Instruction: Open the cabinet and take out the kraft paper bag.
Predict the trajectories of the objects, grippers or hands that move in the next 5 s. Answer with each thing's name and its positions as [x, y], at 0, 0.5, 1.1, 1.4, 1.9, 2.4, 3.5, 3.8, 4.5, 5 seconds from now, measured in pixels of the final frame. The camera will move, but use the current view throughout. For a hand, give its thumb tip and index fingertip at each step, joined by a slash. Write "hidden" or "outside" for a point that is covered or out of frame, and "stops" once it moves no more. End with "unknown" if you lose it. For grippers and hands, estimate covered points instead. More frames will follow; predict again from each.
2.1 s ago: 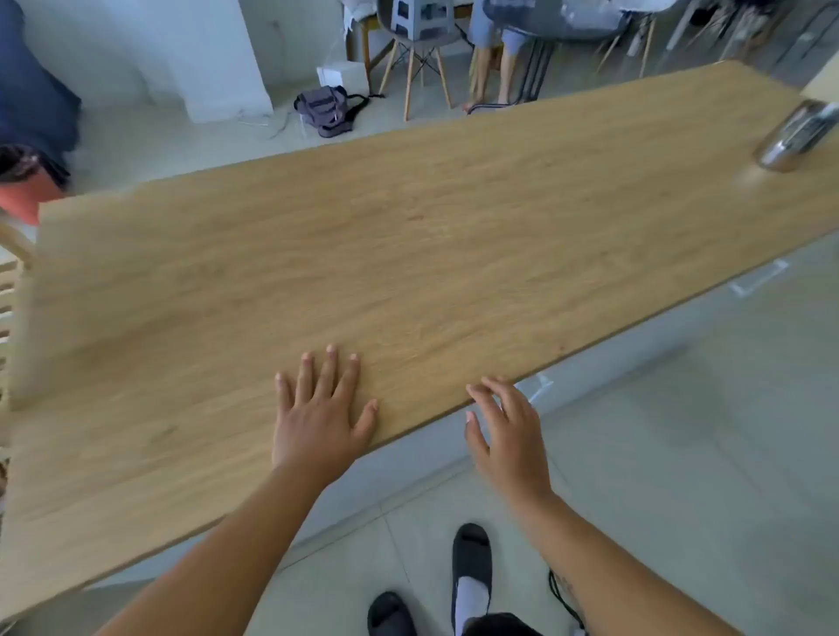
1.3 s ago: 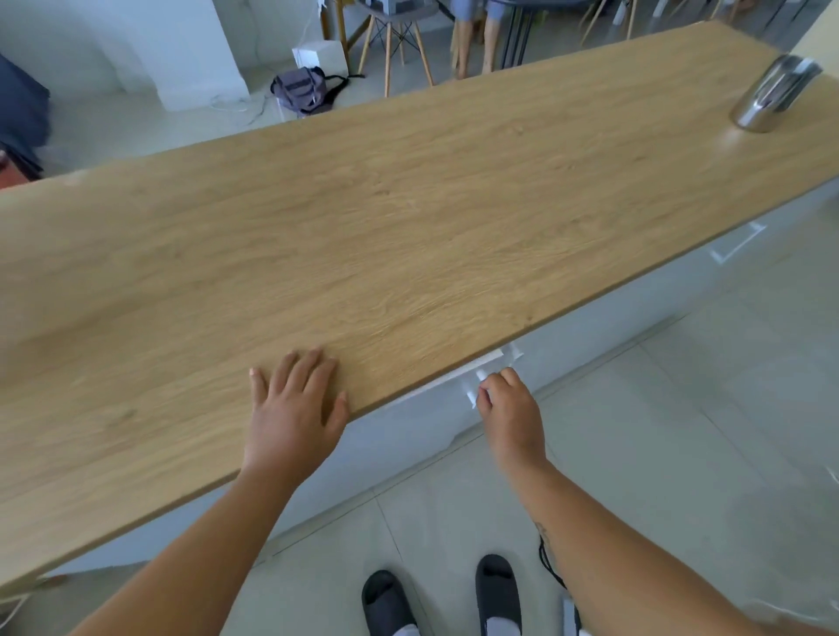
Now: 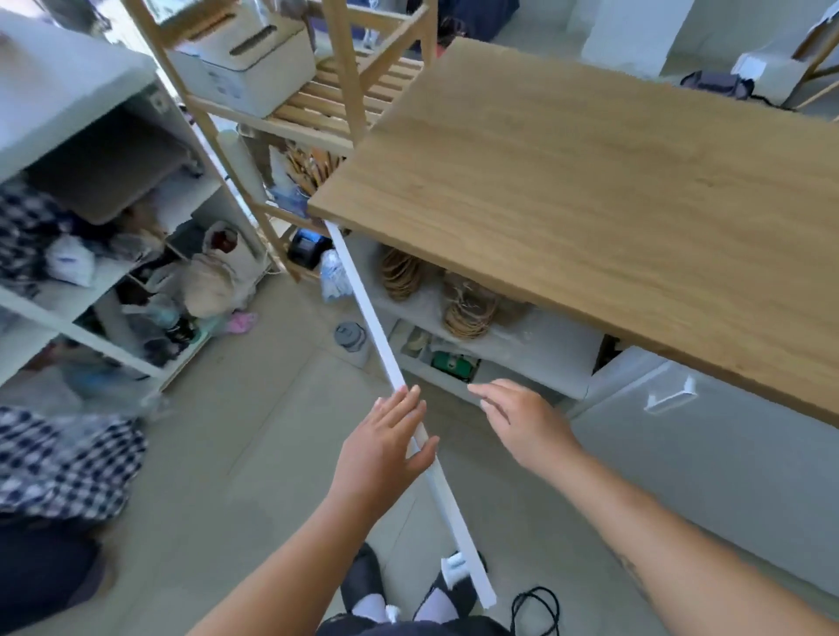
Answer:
white cabinet door: [400, 400] [317, 396] [255, 394] [251, 384] [288, 316] stops
plastic pack of large kraft paper bags: [478, 308] [478, 308] [478, 308] [478, 308] [478, 308] [478, 308] [478, 308] [478, 308] [456, 318] [448, 319]
left hand: [434, 440]/[423, 414] [279, 467]/[293, 429] [183, 416]/[167, 369] [179, 422]/[161, 370] [289, 375]/[287, 325] [364, 337]/[363, 299] [416, 301]/[406, 289] [445, 295]/[429, 295] [450, 317]/[438, 325] [432, 337]/[432, 353]
right hand: [485, 401]/[469, 388] [340, 373]/[294, 351] [246, 358]/[213, 326] [220, 363]/[211, 321] [350, 344]/[358, 324] [423, 325]/[425, 310] [489, 321]/[508, 327] [515, 322]/[533, 333] [474, 324]/[481, 343] [462, 355]/[477, 370]

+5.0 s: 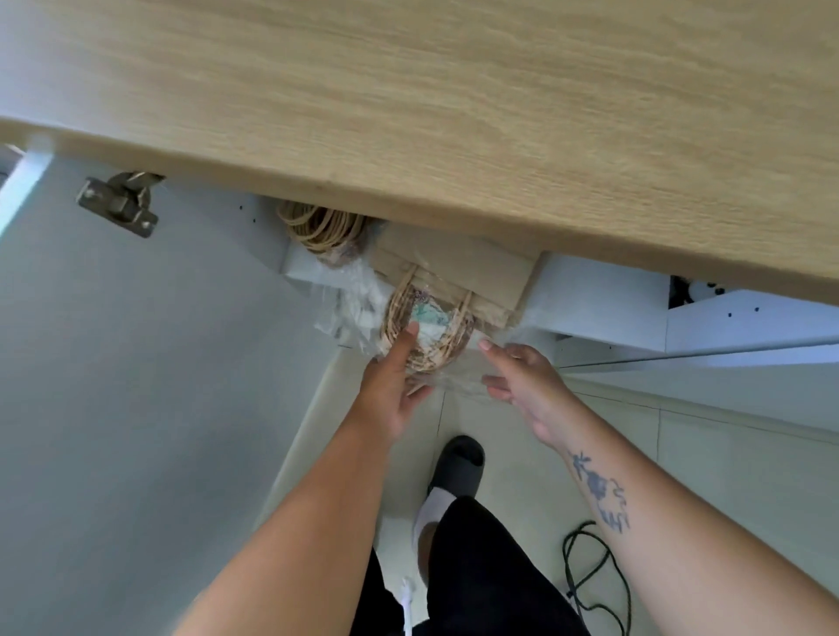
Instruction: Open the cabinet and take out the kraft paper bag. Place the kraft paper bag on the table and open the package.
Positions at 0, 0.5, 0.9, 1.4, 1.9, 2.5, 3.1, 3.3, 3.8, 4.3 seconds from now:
plastic pack of large kraft paper bags: [443, 288] [433, 307] [408, 364] [364, 430] outside hidden outside outside outside outside
left hand: [422, 326]/[424, 340] [411, 353]/[404, 353] [350, 437]/[351, 431] [275, 518]/[270, 509] outside unknown
right hand: [480, 341]/[500, 346] [527, 338]/[520, 343] [500, 303]/[486, 331] [470, 388]/[460, 388] outside unknown

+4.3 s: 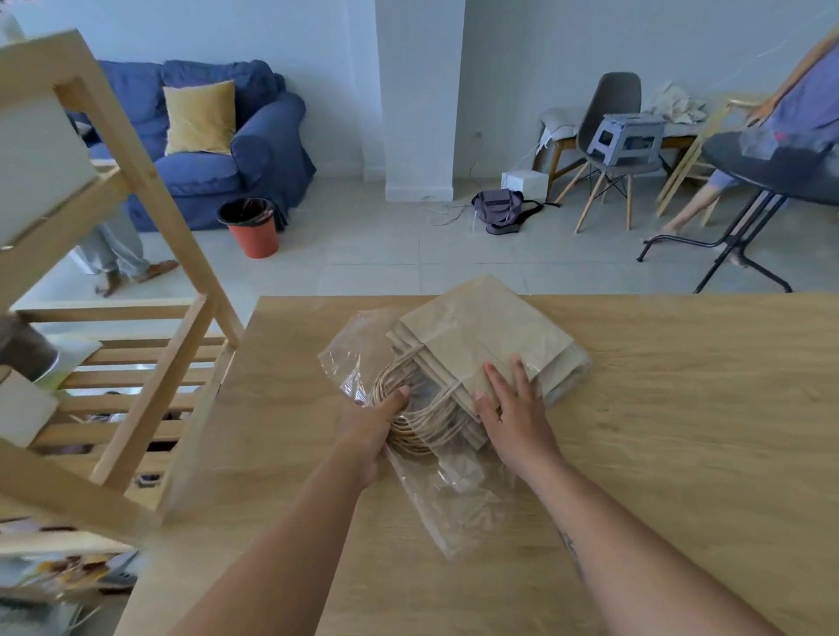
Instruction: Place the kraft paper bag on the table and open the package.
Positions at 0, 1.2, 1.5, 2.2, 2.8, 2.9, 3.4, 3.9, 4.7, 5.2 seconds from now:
plastic pack of large kraft paper bags: [465, 361] [464, 319] [468, 328] [475, 339] [479, 349] stops
left hand: [415, 380]/[386, 397] [435, 350]/[419, 318] [448, 282]/[424, 263] [437, 289]/[423, 285] [385, 429]/[364, 390] [393, 482]/[366, 437] outside/[383, 630] outside outside outside
right hand: [478, 391]/[486, 361] [487, 350]/[497, 333] [500, 360]/[507, 342] [508, 354]/[553, 342] [532, 467]/[563, 437] [528, 512]/[548, 469] outside/[547, 574] outside outside outside

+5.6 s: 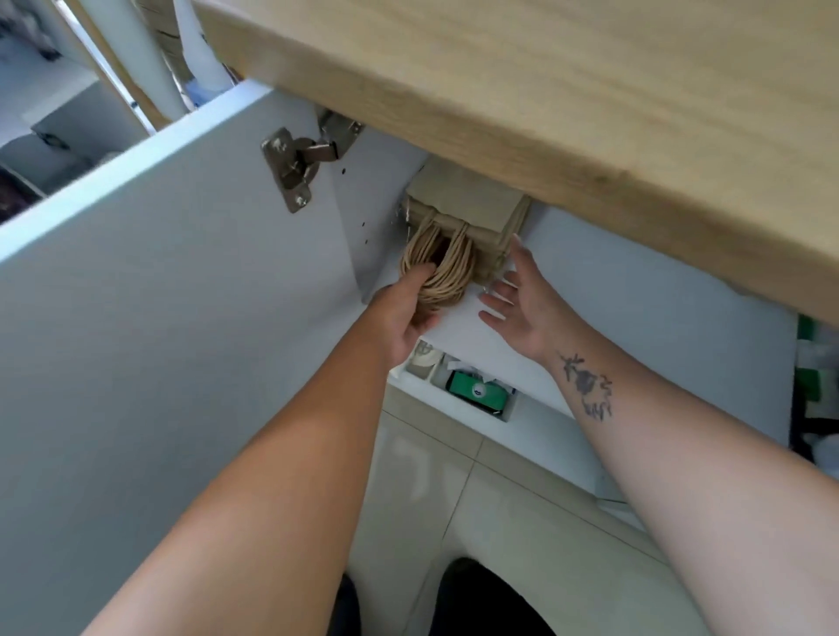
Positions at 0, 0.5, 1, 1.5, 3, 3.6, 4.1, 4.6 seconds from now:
plastic pack of small kraft paper bags: [456, 226] [423, 291] [398, 319] hidden hidden outside outside outside
left hand: [435, 266]/[437, 278] [396, 385]/[392, 385] [370, 430]/[358, 426] outside outside outside outside outside
right hand: [506, 241]/[499, 272] [485, 283]/[461, 318] [441, 323]/[425, 339] [496, 551]/[450, 483] unknown

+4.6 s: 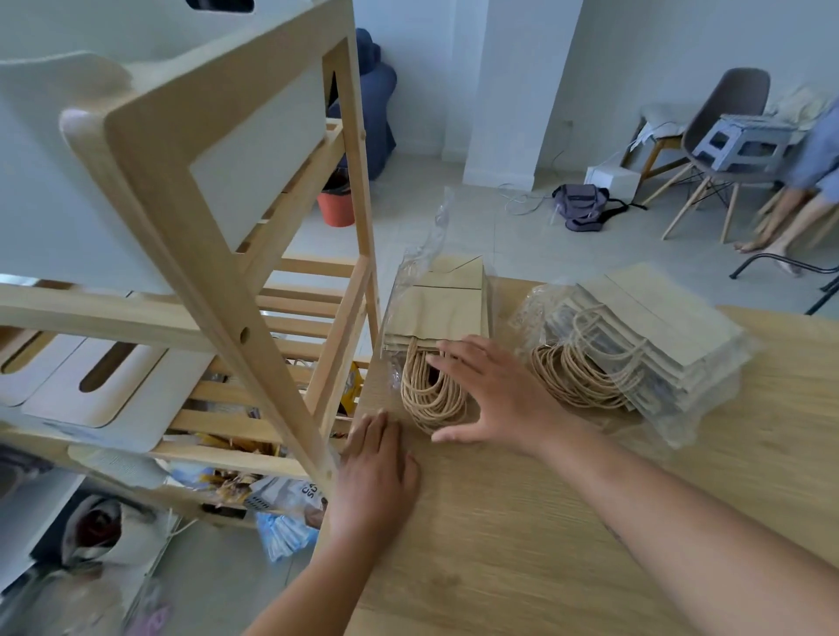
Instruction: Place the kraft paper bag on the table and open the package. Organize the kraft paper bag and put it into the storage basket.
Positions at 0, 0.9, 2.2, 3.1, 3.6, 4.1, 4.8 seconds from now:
loose stack of small kraft paper bags: hidden hidden hidden [503, 369] [553, 490] [561, 585] [503, 612]
left hand: [408, 455]/[394, 422] [400, 321]/[403, 314] [419, 318]/[415, 315] [475, 381]/[471, 380] [530, 541]/[513, 508] [513, 562]/[516, 573] [418, 551]/[411, 514]
right hand: [434, 433]/[430, 355] [481, 326]/[482, 327] [483, 322]/[477, 324] [544, 384]/[532, 376] [597, 529]/[584, 486] [630, 547]/[614, 520] [577, 574]/[565, 526]

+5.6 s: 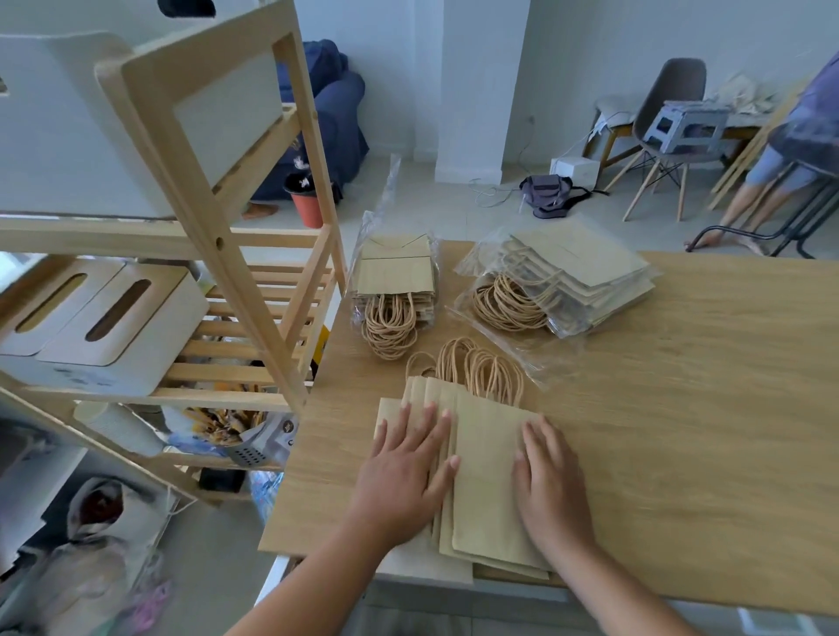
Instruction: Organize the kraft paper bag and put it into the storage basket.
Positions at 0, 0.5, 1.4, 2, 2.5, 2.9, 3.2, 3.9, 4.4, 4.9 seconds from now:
loose stack of small kraft paper bags: [461, 472] [503, 479] [527, 477] [526, 476] [527, 478] [525, 476] [512, 478] [482, 485] [479, 458] [481, 344]
left hand: [453, 454]/[448, 405] [475, 462]/[469, 413] [494, 469]/[478, 414] [493, 468]/[477, 414] [493, 465]/[475, 415] [415, 433]/[398, 411] [419, 427]/[391, 415] [474, 441]/[435, 439] [461, 414]/[441, 397] [463, 338]/[429, 279]
right hand: [513, 452]/[520, 431] [547, 474]/[543, 422] [573, 479]/[574, 424] [569, 478]/[574, 425] [618, 461]/[611, 425] [649, 482]/[651, 445] [602, 482]/[609, 441] [482, 498]/[488, 445] [486, 431]/[548, 373] [493, 351]/[520, 307]

